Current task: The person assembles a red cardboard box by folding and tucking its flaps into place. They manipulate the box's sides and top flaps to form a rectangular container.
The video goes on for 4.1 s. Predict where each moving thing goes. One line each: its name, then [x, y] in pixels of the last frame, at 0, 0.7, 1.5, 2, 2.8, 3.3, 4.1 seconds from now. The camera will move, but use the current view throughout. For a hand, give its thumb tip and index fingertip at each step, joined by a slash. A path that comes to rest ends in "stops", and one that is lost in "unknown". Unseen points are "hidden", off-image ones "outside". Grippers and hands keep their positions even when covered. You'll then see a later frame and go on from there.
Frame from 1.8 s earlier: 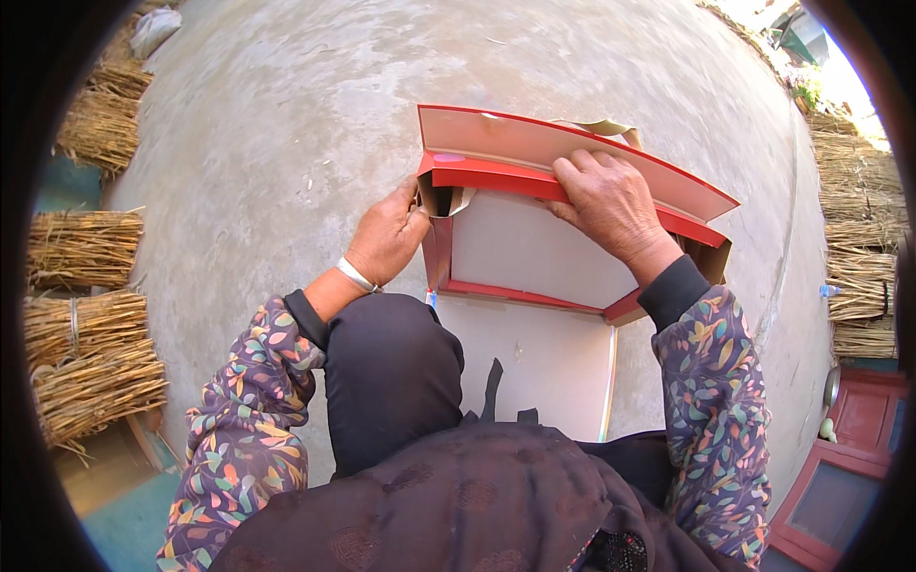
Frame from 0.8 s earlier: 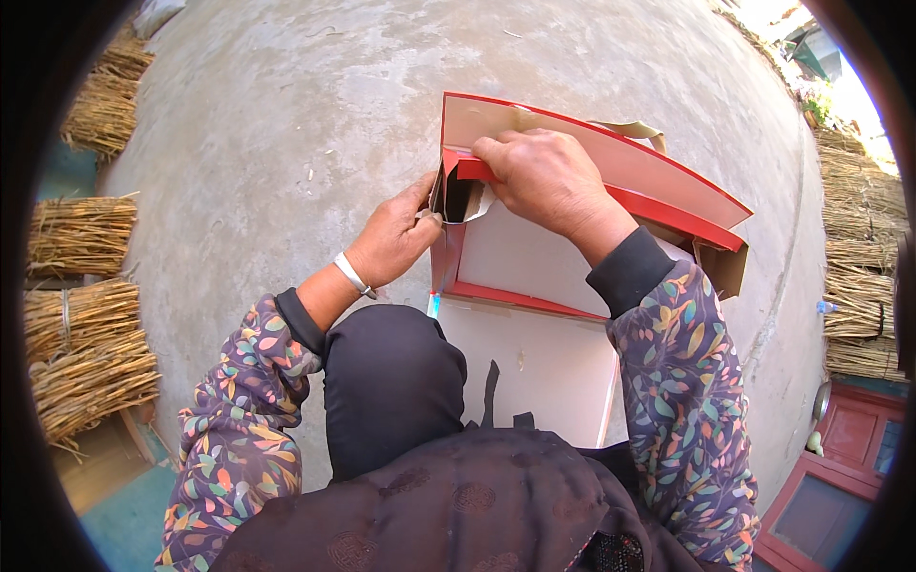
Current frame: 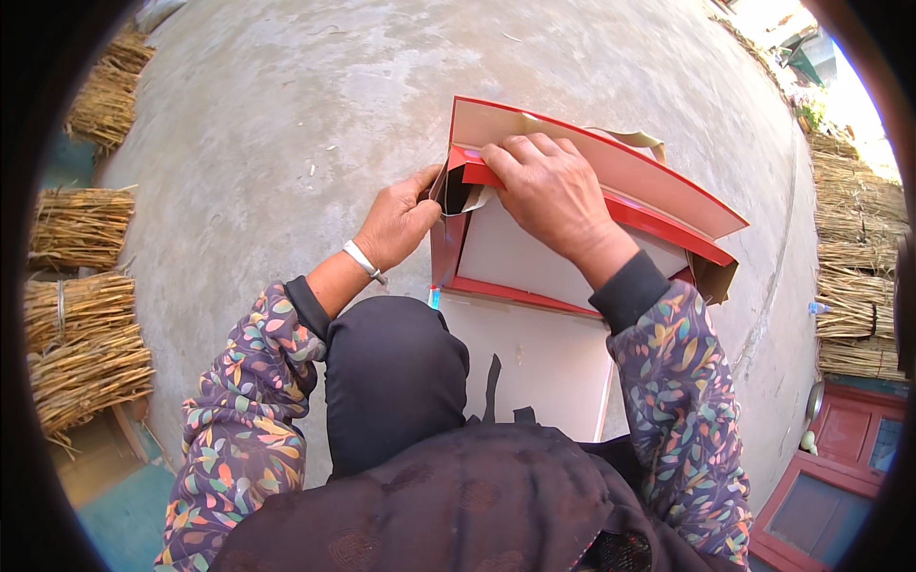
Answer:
red cardboard gift box: [565, 240] [575, 233] [578, 233] [581, 230] [585, 230] [582, 222] [577, 241]
white foam sheet: [530, 257] [592, 244] [596, 244] stops
left hand: [432, 203]/[455, 168] [463, 230]/[449, 171] [442, 212]/[420, 210] [433, 203]/[423, 214] [467, 230]/[444, 208] [460, 192]/[447, 168] [439, 178]/[433, 178]
right hand: [501, 173]/[498, 158] [466, 225]/[465, 218] [457, 213]/[460, 212] [450, 206]/[460, 204] [474, 203]/[479, 204] [472, 215]/[467, 204] [470, 207]/[465, 203]

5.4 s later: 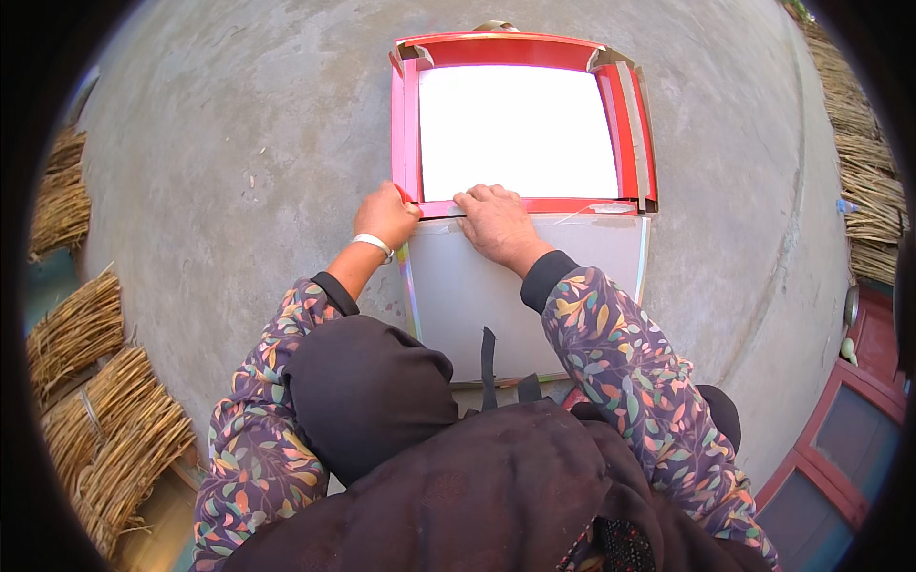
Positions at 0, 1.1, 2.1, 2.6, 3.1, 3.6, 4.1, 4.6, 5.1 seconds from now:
red cardboard gift box: [522, 179] [520, 200] [519, 200] [520, 202] [518, 203] [517, 202] stops
white foam sheet: [517, 132] [515, 154] [515, 156] [517, 159] [515, 159] [513, 158] [513, 156] [511, 159] [506, 162]
left hand: [410, 204]/[397, 203] [411, 234]/[397, 220] [402, 237]/[394, 227] [416, 232]/[403, 223] [404, 223]/[394, 223] [398, 222]/[396, 226] [397, 216]/[383, 211] [389, 219]/[378, 217] [404, 204]/[383, 193]
right hand: [466, 222]/[460, 199] [463, 252]/[464, 227] [465, 257]/[465, 230] [464, 258]/[465, 233] [460, 256]/[461, 233] [458, 256]/[460, 233] [456, 256]/[458, 233] [451, 264]/[453, 237] [448, 265]/[453, 244]

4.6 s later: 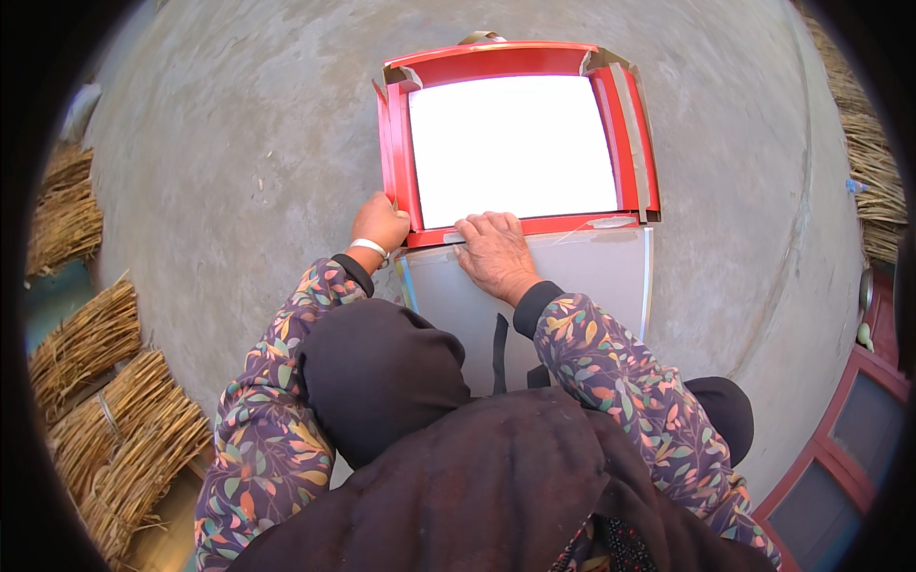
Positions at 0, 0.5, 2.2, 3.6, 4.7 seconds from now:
red cardboard gift box: [518, 189] [515, 185] [513, 137] [490, 151] [509, 148]
white foam sheet: [511, 149] [507, 152] [503, 149] [726, 307] [675, 332]
left hand: [398, 212]/[388, 211] [412, 197]/[391, 188] [378, 206]/[345, 182] [367, 199]/[337, 179] [374, 210]/[339, 188]
right hand: [459, 250]/[460, 225] [456, 252]/[460, 232] [413, 98]/[423, 51] [784, 274]/[804, 266] [651, 104]/[668, 96]

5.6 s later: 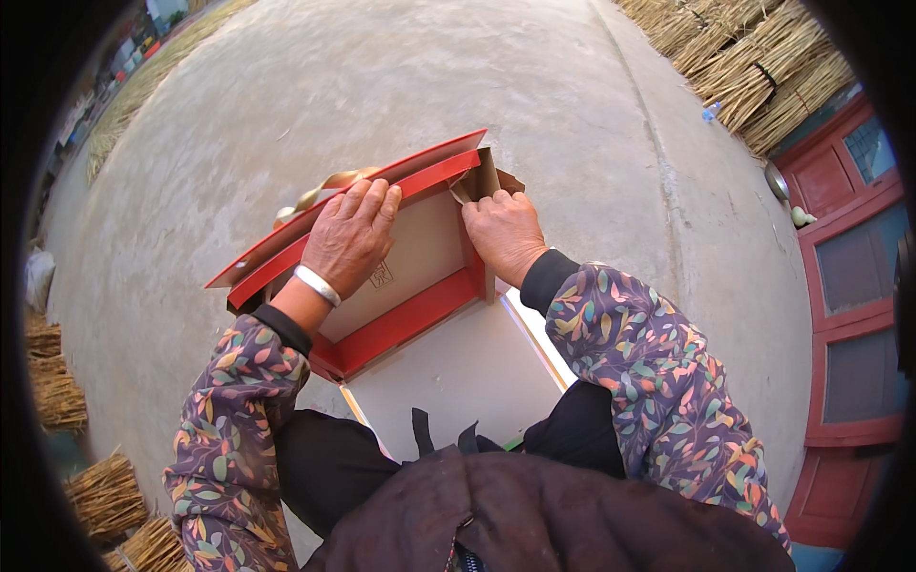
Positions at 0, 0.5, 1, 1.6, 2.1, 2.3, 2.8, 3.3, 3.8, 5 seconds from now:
red cardboard gift box: [394, 279] [386, 275] [384, 276] [382, 285] [376, 282] [372, 283] [381, 286] stops
left hand: [379, 241]/[391, 184] [380, 202]/[349, 195] [374, 199]/[335, 197] [377, 184]/[353, 202] [388, 215]/[380, 161] [375, 223]/[374, 159] [367, 218]/[375, 173] [382, 237]/[377, 174] [384, 222]/[375, 172] [290, 159]/[279, 169]
right hand: [481, 226]/[480, 223] [469, 232]/[469, 229] [467, 259]/[465, 256] [473, 266]/[477, 264] [459, 257]/[460, 255] [454, 254]/[455, 251] [464, 259]/[465, 257] [466, 263]/[466, 260] [468, 262]/[471, 257] [506, 249]/[507, 244]

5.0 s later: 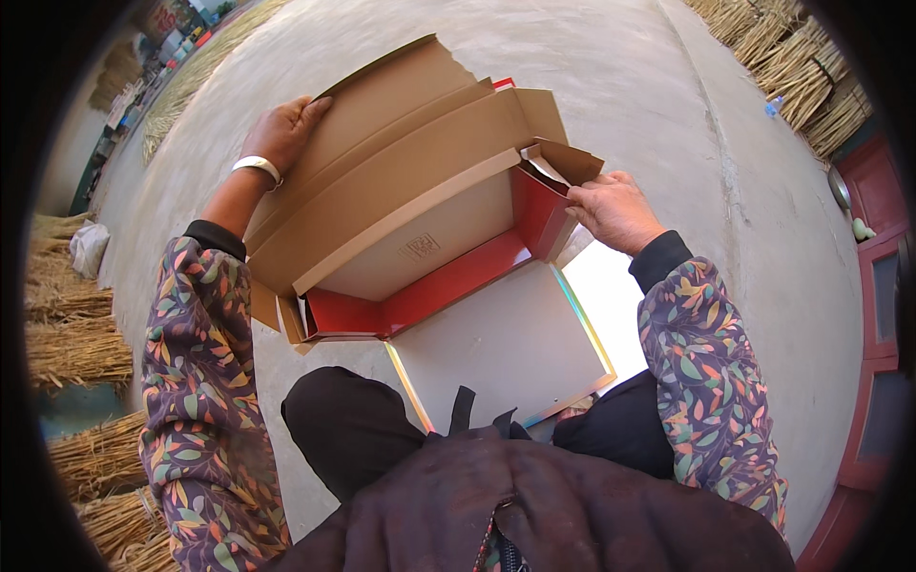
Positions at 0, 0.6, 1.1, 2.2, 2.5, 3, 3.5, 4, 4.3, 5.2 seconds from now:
red cardboard gift box: [429, 243] [439, 241] [438, 239] [435, 202] [444, 195] [456, 195] [484, 198] [503, 207] [508, 218] [514, 227]
left hand: [328, 97]/[320, 113] [395, 90]/[381, 112] [378, 92]/[370, 109] [342, 246]/[325, 229] [340, 241]/[330, 220] [351, 239]/[340, 235] [364, 221]/[361, 222] [383, 228]/[388, 235] [396, 233]/[395, 234] [403, 225]/[393, 237]
right hand: [574, 210]/[575, 205] [422, 254]/[411, 242] [389, 215]/[380, 202] [418, 56]/[423, 49] [436, 34]/[442, 29] [444, 50]/[450, 41] [405, 180]/[367, 166] [417, 169]/[396, 115] [424, 172]/[418, 133] [425, 185]/[429, 148]

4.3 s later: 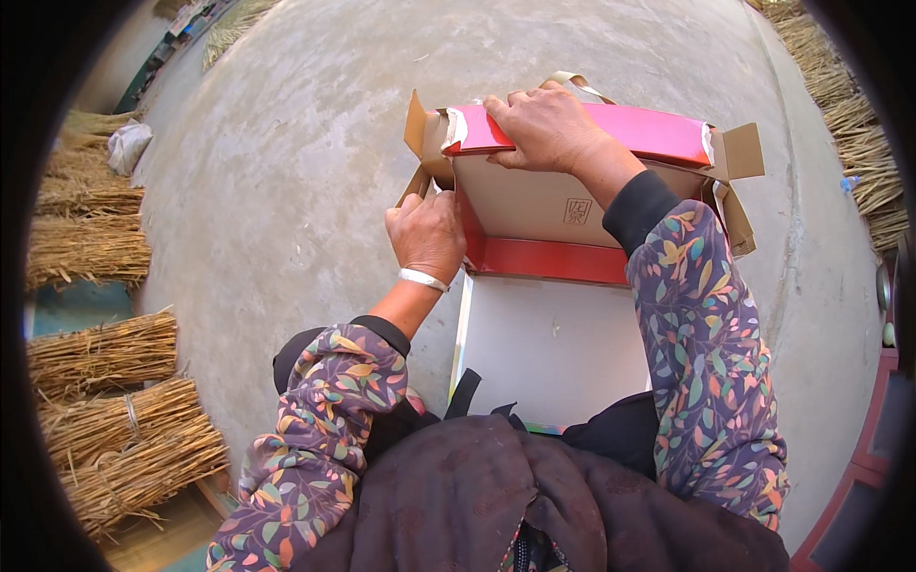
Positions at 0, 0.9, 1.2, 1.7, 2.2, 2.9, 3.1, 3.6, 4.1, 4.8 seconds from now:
red cardboard gift box: [570, 222] [572, 231] [578, 238] [584, 240] [577, 243] [582, 244] [583, 240] [587, 241] [586, 235] [585, 232]
left hand: [455, 205]/[454, 207] [464, 198]/[451, 208] [472, 206]/[458, 216] [469, 235]/[468, 226] [450, 253]/[465, 225] [440, 211]/[440, 202] [440, 217]/[431, 215] [445, 209]/[443, 226] [449, 250]/[431, 223] [446, 234]/[420, 217]
right hand: [498, 153]/[502, 113] [497, 166]/[509, 130] [507, 166]/[519, 137] [512, 173]/[522, 134] [508, 179]/[506, 126] [472, 252]/[476, 243] [470, 258]/[475, 254] [464, 253]/[468, 255] [457, 245]/[454, 252] [446, 238]/[442, 241]

